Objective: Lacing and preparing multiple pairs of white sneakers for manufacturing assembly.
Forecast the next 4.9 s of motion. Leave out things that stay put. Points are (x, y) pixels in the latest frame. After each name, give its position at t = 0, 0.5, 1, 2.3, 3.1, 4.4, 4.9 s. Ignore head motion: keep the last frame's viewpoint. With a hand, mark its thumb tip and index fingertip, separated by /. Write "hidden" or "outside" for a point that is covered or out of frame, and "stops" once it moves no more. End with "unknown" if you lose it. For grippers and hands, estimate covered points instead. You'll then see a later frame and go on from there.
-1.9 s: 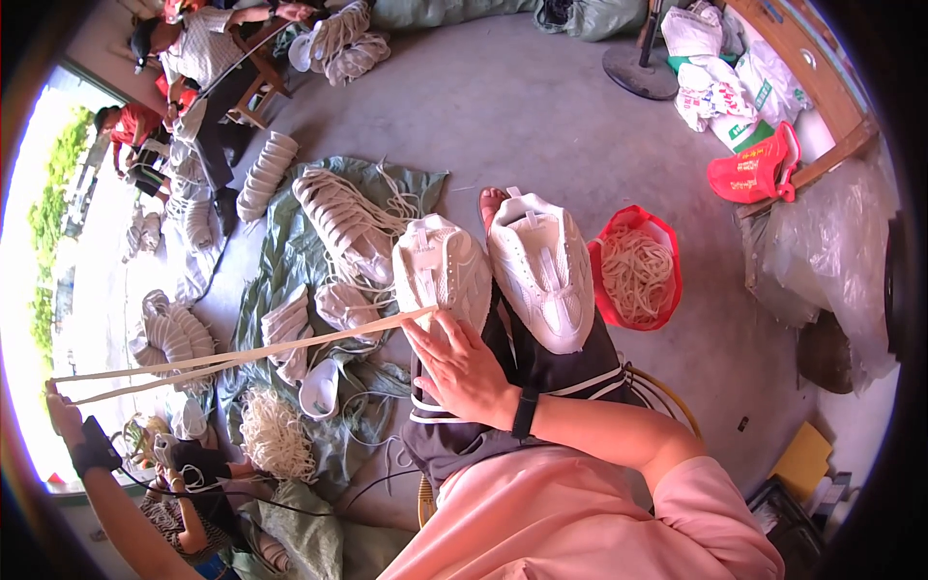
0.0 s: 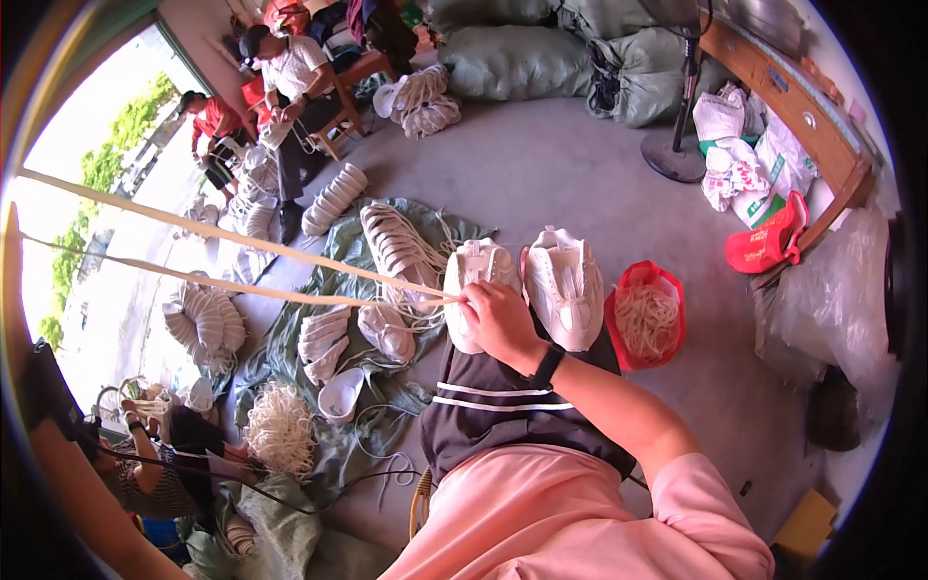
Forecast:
flat white shoelace: (268, 258) (239, 259) (350, 310) (426, 318) (455, 315) (489, 318) hidden
right hand: (467, 309)/(470, 293) (445, 320)/(453, 309) (492, 290)/(485, 295) (665, 280)/(649, 280) (772, 268)/(764, 260) unknown

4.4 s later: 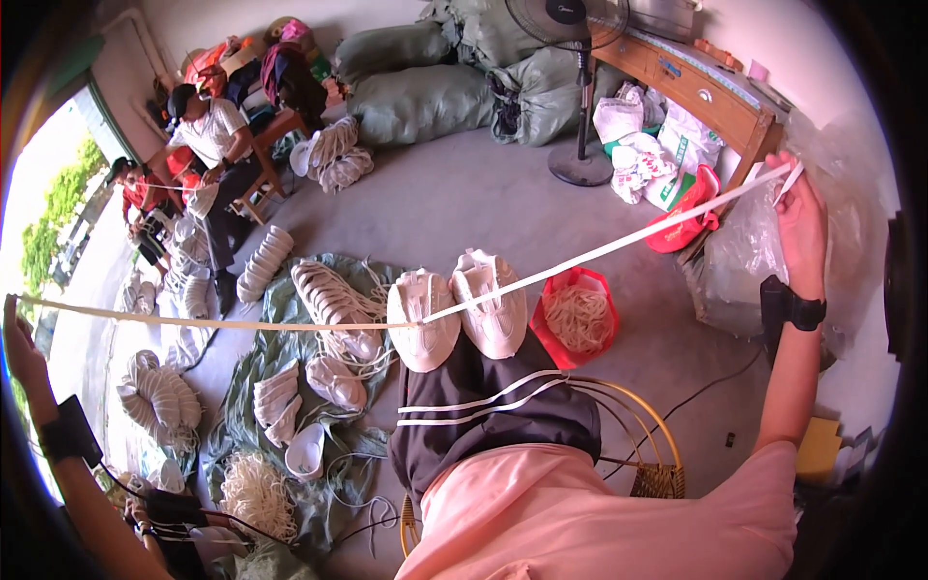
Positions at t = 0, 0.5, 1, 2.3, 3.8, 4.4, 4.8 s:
flat white shoelace: (418, 322) outside hidden hidden hidden hidden hidden

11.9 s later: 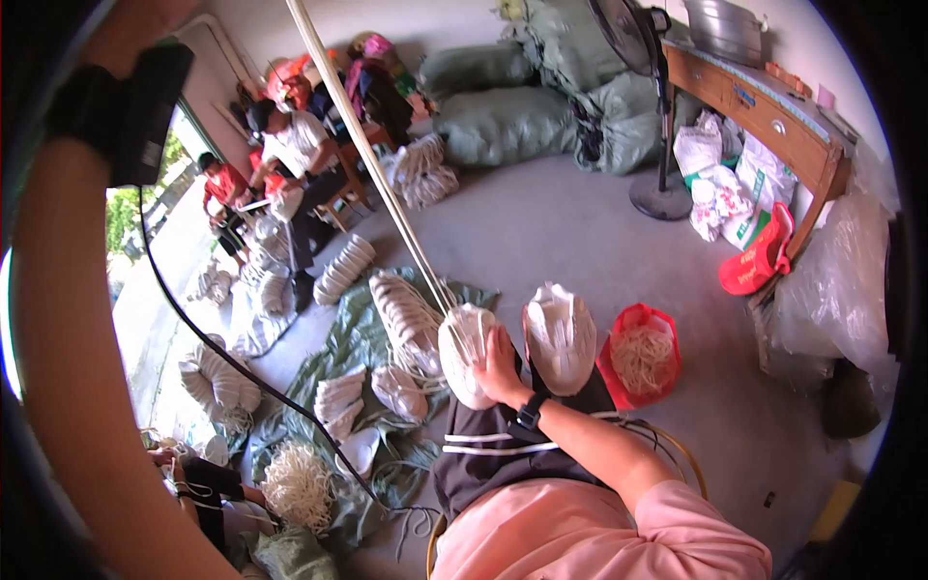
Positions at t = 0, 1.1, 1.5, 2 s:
flat white shoelace: (373, 167) (284, 31) (264, 23) (275, 24)
white sneaker: (471, 354) (488, 377) stops
right hand: (478, 364)/(500, 323) (489, 390)/(519, 343) stops

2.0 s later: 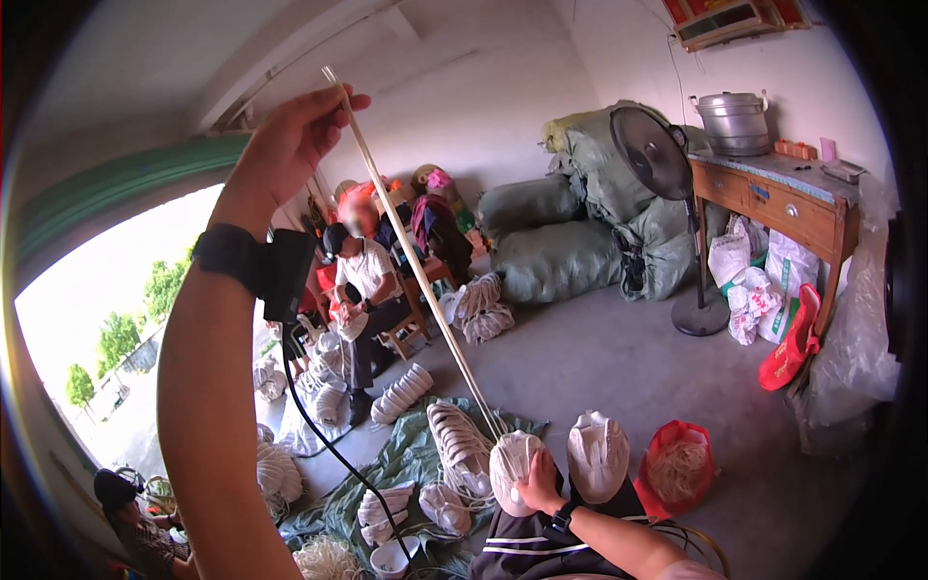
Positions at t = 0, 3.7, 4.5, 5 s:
flat white shoelace: (416, 270) (458, 380) (494, 435) (502, 424)
white sneaker: (518, 471) (512, 465) (511, 445) (511, 445)
left hand: (341, 85)/(359, 88) (419, 242)/(422, 243) (495, 406)/(504, 409) (500, 407)/(505, 411)
right hand: (518, 482)/(543, 447) (523, 457)/(533, 430) (499, 414)/(497, 417) (508, 409)/(511, 408)

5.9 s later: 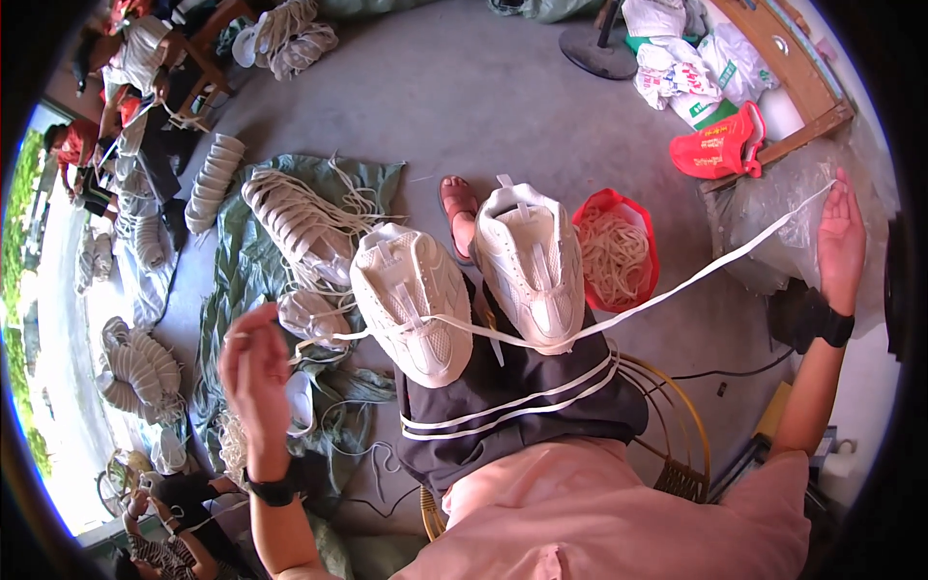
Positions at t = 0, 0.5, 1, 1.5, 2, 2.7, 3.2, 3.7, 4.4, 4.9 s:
flat white shoelace: (508, 338) (550, 268) (490, 282) (536, 268) (532, 266) (543, 285) (531, 291) (520, 293) (514, 288) (511, 277)
left hand: (258, 324)/(273, 301) (412, 308)/(416, 286) (418, 297)/(429, 285) (431, 288)/(438, 298) (443, 291)/(444, 304) (446, 301)/(438, 302) (434, 301)/(431, 302) (429, 301)/(425, 302) (420, 294)/(418, 296) (413, 284)/(412, 288)
right hand: (852, 187)/(842, 167) (836, 188)/(827, 177) (569, 241)/(559, 257) (449, 270)/(455, 276) (468, 279)/(475, 286) (481, 297)/(476, 299) (464, 310)/(467, 308) (452, 311)/(461, 312) (439, 306)/(443, 301) (435, 287)/(448, 227)

